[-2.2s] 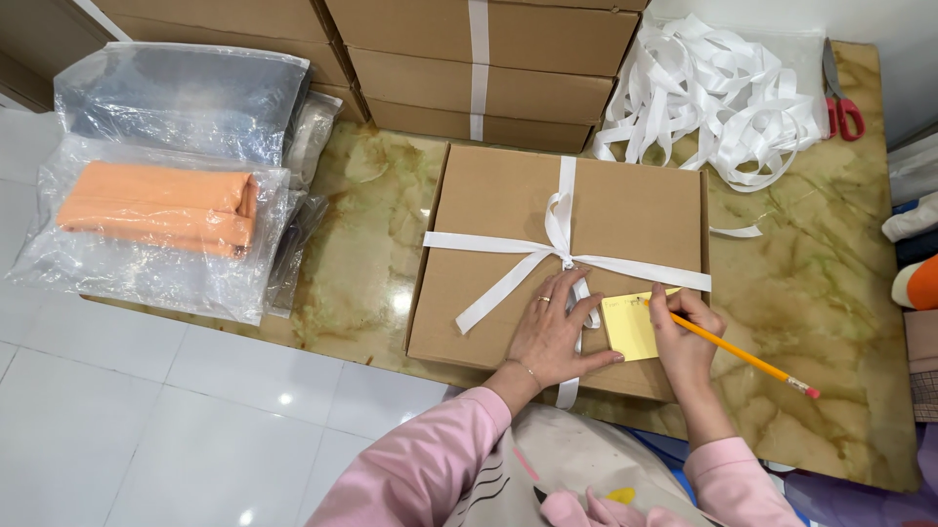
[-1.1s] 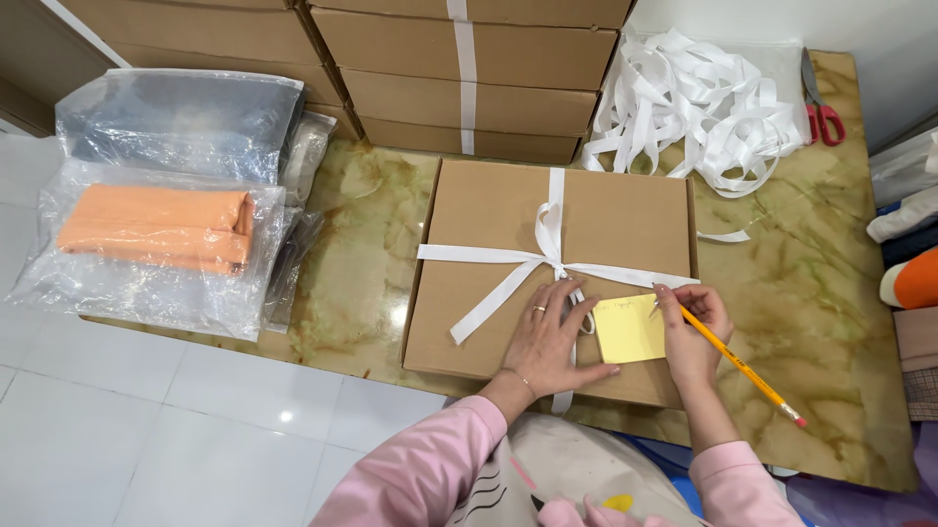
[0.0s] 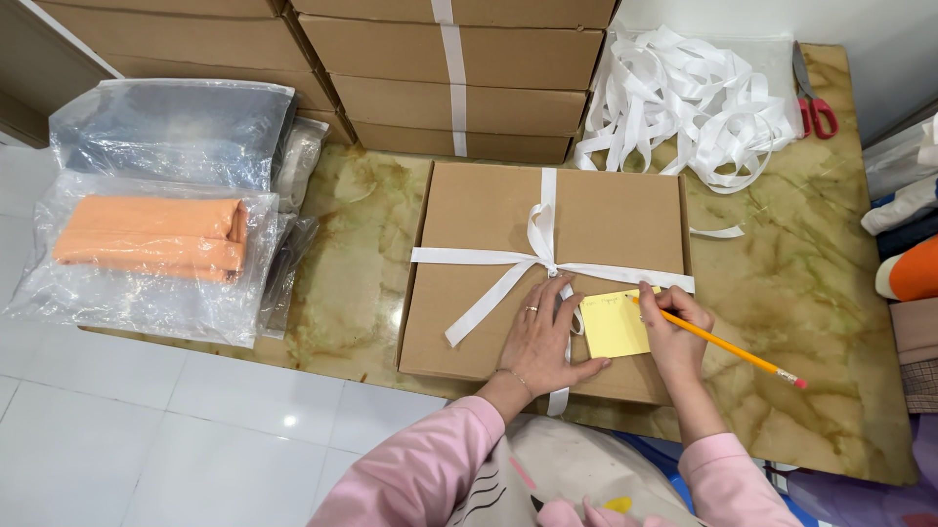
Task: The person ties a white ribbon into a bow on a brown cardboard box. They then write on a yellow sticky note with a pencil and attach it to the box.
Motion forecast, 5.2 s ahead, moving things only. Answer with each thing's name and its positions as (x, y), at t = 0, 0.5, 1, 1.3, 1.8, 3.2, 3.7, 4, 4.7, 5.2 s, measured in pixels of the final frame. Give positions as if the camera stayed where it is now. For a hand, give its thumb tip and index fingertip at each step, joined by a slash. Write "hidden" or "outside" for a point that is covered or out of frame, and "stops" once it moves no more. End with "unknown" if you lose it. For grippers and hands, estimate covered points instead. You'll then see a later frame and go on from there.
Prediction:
orange pencil with pink eraser: (718, 341) (723, 342) (723, 343) (723, 344) (725, 343) (731, 338) (733, 337) (736, 338) stops
right hand: (642, 286)/(652, 317) (651, 288)/(658, 321) (653, 287)/(660, 319) (654, 287)/(660, 319) (659, 286)/(663, 319) (659, 285)/(664, 316) (660, 284)/(666, 316) (664, 287)/(669, 318) (672, 287)/(674, 319) (676, 287)/(678, 320)

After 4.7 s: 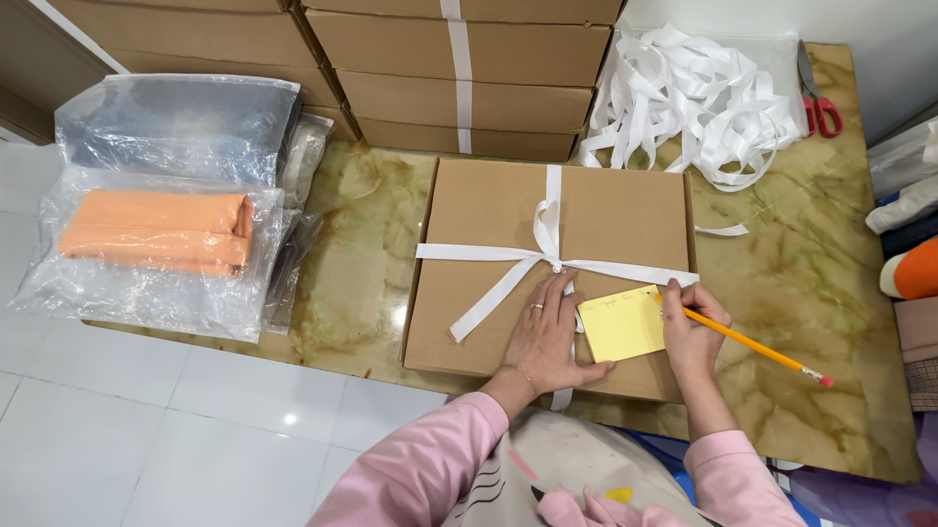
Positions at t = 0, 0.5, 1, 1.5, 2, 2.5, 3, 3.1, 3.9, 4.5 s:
orange pencil with pink eraser: (743, 340) (742, 342) (738, 341) (735, 346) (736, 340) (720, 375) (677, 361) (678, 363) (680, 361) (697, 368)
right hand: (676, 285)/(679, 316) (680, 284)/(682, 318) (679, 285)/(680, 318) (682, 288)/(684, 322) (670, 283)/(673, 316) (627, 306)/(636, 333) (610, 307)/(614, 335) (612, 308)/(616, 338) (615, 307)/(619, 337) (630, 305)/(630, 336)

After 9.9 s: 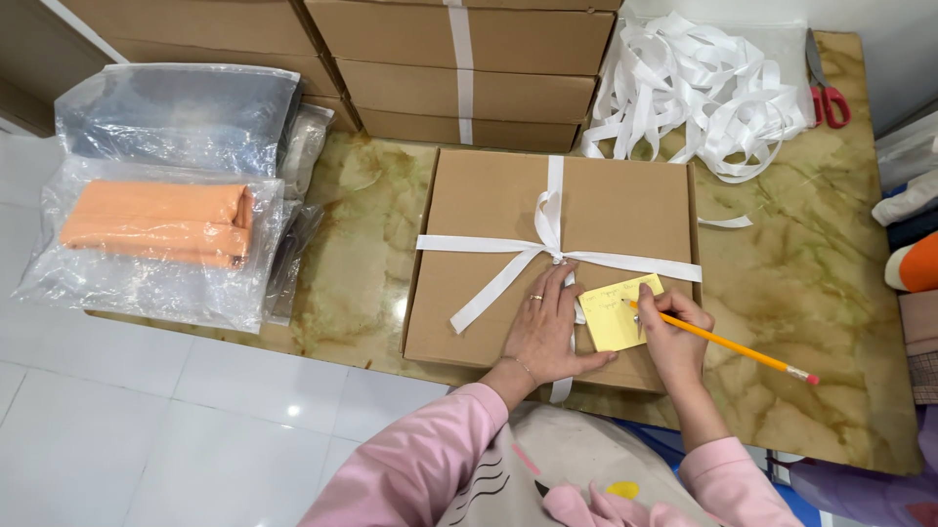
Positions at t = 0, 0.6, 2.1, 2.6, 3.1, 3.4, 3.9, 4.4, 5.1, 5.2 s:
orange pencil with pink eraser: (721, 341) (716, 344) (720, 345) (727, 347) (726, 349) (720, 350) (729, 352) (727, 345) (740, 338) (744, 339)
right hand: (643, 290)/(651, 320) (645, 290)/(649, 323) (655, 291)/(659, 324) (663, 288)/(665, 322) (664, 292)/(667, 322) (664, 295)/(668, 323) (669, 288)/(667, 321) (658, 287)/(660, 319) (668, 284)/(673, 316) (673, 285)/(676, 316)

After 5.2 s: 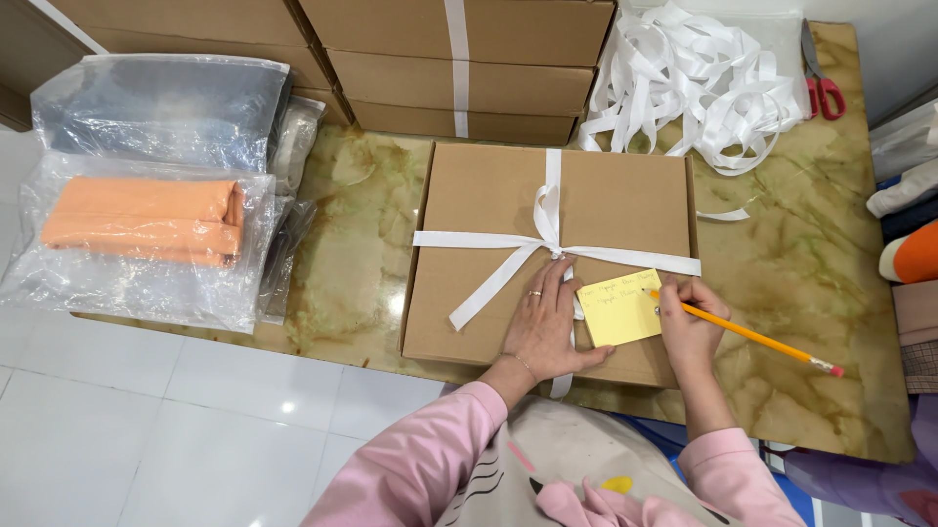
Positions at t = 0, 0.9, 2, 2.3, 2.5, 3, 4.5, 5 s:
yellow sticky note pad: (621, 309) (623, 310) (623, 309) (622, 310) (622, 310) (622, 308) (646, 305) (650, 309)
left hand: (608, 352)/(580, 288) (609, 353)/(579, 287) (609, 353)/(579, 288) (607, 352)/(578, 289) (609, 353)/(578, 288) (608, 352)/(579, 287) (614, 349)/(583, 290) (612, 333)/(587, 292)
right hand: (672, 279)/(676, 311) (673, 278)/(676, 309) (680, 276)/(682, 309) (681, 277)/(682, 309) (678, 274)/(679, 307) (683, 275)/(683, 309) (719, 324)/(732, 332) (659, 332)/(662, 307)

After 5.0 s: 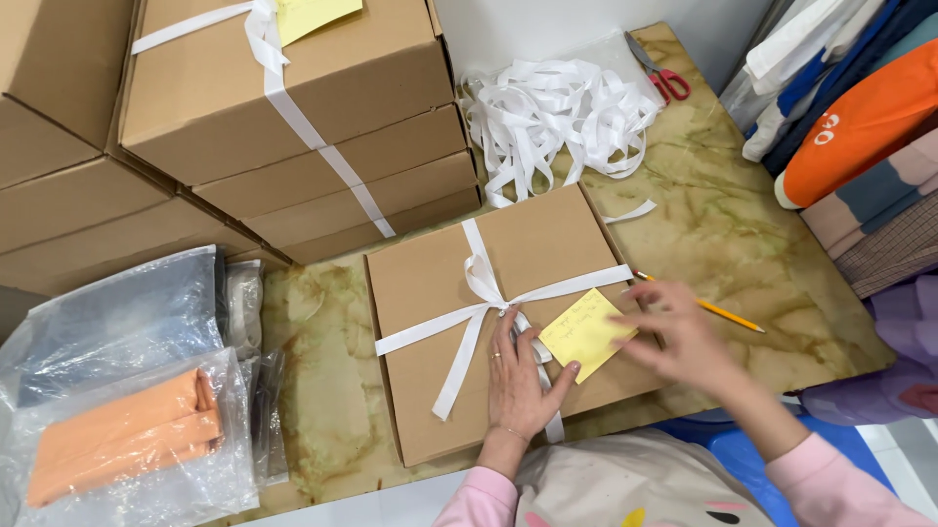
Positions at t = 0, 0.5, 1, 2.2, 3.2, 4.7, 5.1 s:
yellow sticky note pad: (588, 335) (586, 355) (626, 338) (700, 238) (724, 248) stops
yellow sticky note with handwriting: hidden (576, 336) (653, 296) (829, 223) (592, 295) (551, 320) (552, 319)
left hand: (576, 363)/(540, 334) (569, 349)/(547, 337) (605, 316)/(589, 340) (689, 218)/(671, 233) (561, 268)/(588, 283) (520, 346)/(515, 322) (531, 335)/(518, 307)
right hand: (617, 343)/(609, 320) (578, 330)/(576, 329) (657, 273)/(661, 269) (877, 210)/(879, 216) (598, 322)/(590, 318) (565, 300)/(564, 289) (560, 300)/(560, 289)

